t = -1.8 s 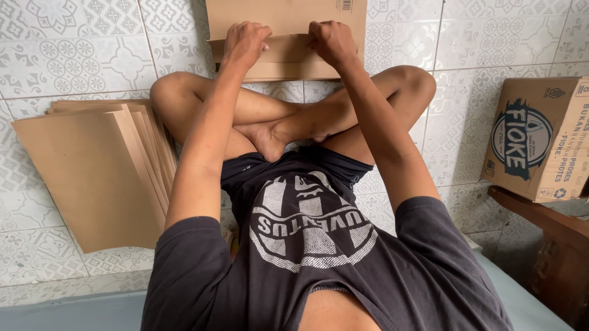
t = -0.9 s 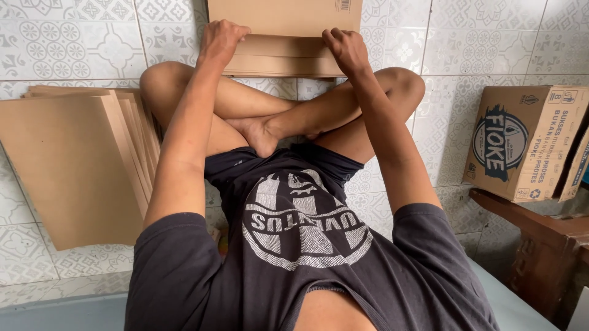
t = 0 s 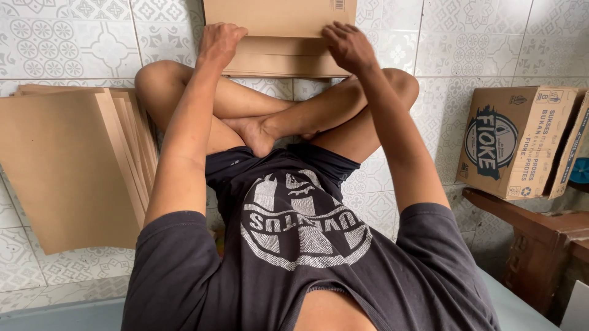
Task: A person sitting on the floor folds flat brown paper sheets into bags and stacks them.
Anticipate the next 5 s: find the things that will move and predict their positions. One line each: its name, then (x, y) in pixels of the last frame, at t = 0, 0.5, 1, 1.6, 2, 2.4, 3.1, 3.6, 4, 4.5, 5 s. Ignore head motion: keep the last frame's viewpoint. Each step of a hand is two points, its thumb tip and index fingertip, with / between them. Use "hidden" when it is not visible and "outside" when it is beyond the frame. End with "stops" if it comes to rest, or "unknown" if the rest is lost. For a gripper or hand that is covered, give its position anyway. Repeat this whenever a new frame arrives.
brown paper sheet: (281, 18) (280, 24) (281, 21) (278, 20) (283, 13) (278, 14) (274, 15) outside (278, 29) (157, 113) (91, 138)
left hand: (234, 36)/(230, 42) (250, 54)/(251, 35) (272, 63)/(255, 34) (221, 50)/(220, 50) (220, 47)/(206, 28) (211, 45)/(199, 28) (207, 50)/(195, 32) (228, 32)/outside (200, 28)/outside (108, 116)/(78, 94) (16, 131)/(21, 128)
right hand: (324, 38)/(322, 30) (315, 63)/(306, 37) (303, 82)/(296, 45) (304, 84)/(296, 45) (290, 77)/(300, 44) (202, 77)/(212, 37) (303, 64)/(336, 33) (328, 39)/(322, 30) (344, 45)/(359, 12) (220, 124)/(219, 107) (136, 193)/(101, 165)

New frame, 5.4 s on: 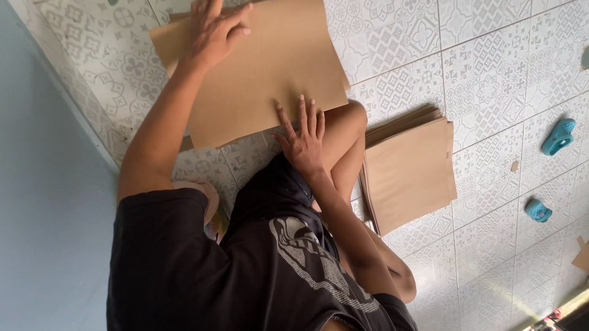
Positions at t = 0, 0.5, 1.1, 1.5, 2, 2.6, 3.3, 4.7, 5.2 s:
brown paper sheet: (258, 69) (254, 87) (189, 140) stops
brown paper sheet: (410, 175) (410, 175) (410, 175) (410, 169) (420, 166) (418, 156) (416, 165) (424, 167) (429, 165)
left hand: (249, 29)/(252, 6) (227, 52)/(235, 36) (339, 105)/(352, 99) (346, 144)/(349, 127) (352, 140)/(351, 126) (353, 137)/(360, 121) (352, 137)/(361, 126) (350, 128)/(353, 126) (365, 127)/(363, 109)
right hand: (274, 134)/(280, 105) (281, 142)/(289, 112) (390, 184)/(409, 172) (403, 196)/(413, 196) (402, 196)/(420, 192) (408, 191)/(429, 188) (413, 191)/(427, 180) (425, 192)/(432, 186) (431, 192)/(438, 189)

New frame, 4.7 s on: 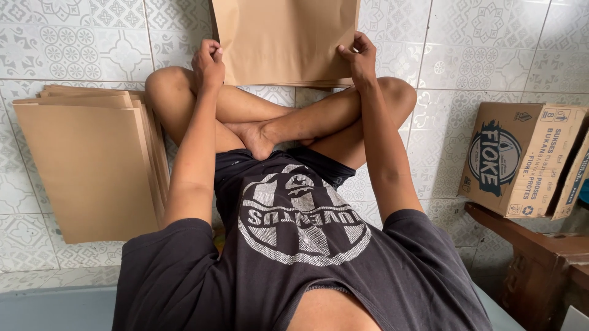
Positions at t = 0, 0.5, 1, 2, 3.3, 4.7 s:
brown paper sheet: (285, 35) (277, 30) (282, 28) (284, 17) (282, 21) (289, 24)
left hand: (218, 51)/(219, 48) (213, 43)/(198, 27) (209, 44)/outside (214, 30)/(213, 21) (230, 49)/(225, 46) (286, 56)/(285, 55)
right hand: (340, 48)/(343, 34) (344, 44)/(352, 31) (350, 54)/(360, 15) (361, 39)/(358, 36) (321, 59)/(342, 21) (338, 57)/(338, 56)

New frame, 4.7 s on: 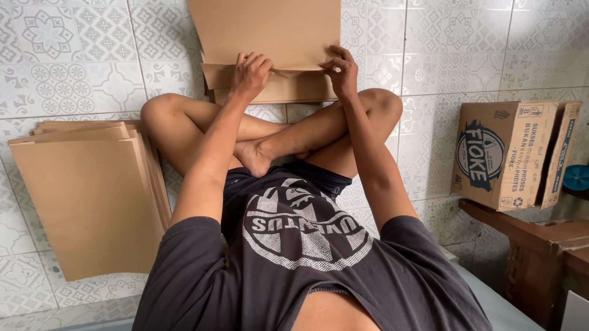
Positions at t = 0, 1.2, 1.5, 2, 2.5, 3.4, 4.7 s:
left hand: (271, 69)/(269, 68) (247, 90)/(243, 63) (242, 80)/(241, 71) (248, 76)/(249, 68) (232, 71)/(240, 67) (262, 96)/(247, 72) (209, 82)/(208, 72)
right hand: (321, 67)/(321, 65) (294, 95)/(298, 54) (295, 89)/(297, 66) (288, 81)/(294, 66) (309, 76)/(296, 62) (294, 112)/(294, 69) (245, 99)/(258, 65)

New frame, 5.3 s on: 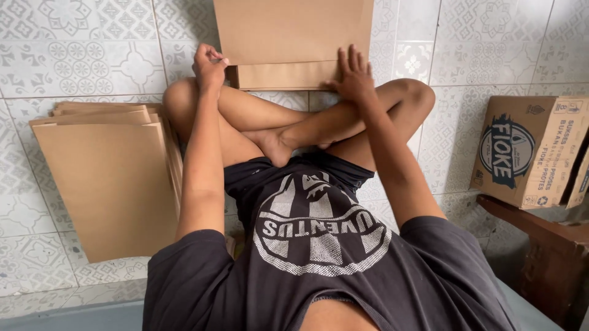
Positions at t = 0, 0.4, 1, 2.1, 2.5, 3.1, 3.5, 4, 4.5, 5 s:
brown paper sheet: (294, 28) (293, 28) (295, 23) (292, 33) (295, 41) (289, 38) (294, 26) (295, 28) stops
left hand: (222, 63)/(216, 56) (224, 64)/(216, 47) (227, 62)/(228, 50) outside (248, 16)/(244, 10) (238, 109)/(237, 52) (241, 67)/(244, 21) (248, 71)/(247, 37) (237, 64)/(230, 40) (236, 60)/(230, 44)
right hand: (324, 82)/(341, 47) (338, 69)/(351, 53) (355, 63)/(361, 55) outside (349, 18)/(345, 11) (330, 99)/(338, 53) (332, 75)/(343, 22) (336, 74)/(342, 34) (349, 63)/(352, 38) (347, 64)/(348, 42)

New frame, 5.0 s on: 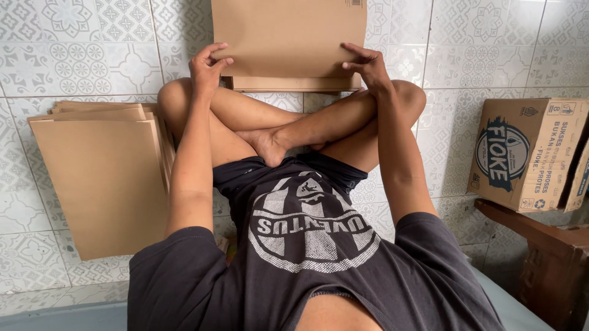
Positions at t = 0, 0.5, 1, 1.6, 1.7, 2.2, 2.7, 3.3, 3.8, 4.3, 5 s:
left hand: (233, 62)/(227, 45) (232, 61)/(231, 51) (232, 61)/(231, 56) (234, 64)/(235, 60) (235, 64)/(235, 62) (232, 61)/(233, 64) (232, 62)/(233, 62) (230, 60)/(229, 63) (231, 61)/(229, 64) (240, 62)/(238, 64) (237, 58)/(237, 64)
right hand: (342, 66)/(343, 45) (343, 61)/(345, 50) (297, 68)/(301, 44) (249, 66)/(246, 61) (251, 67)/(248, 60) (300, 68)/(298, 61) (306, 68)/(307, 61) (339, 63)/(341, 59) (357, 54)/(357, 59) (271, 70)/(267, 54) (359, 58)/(357, 59)

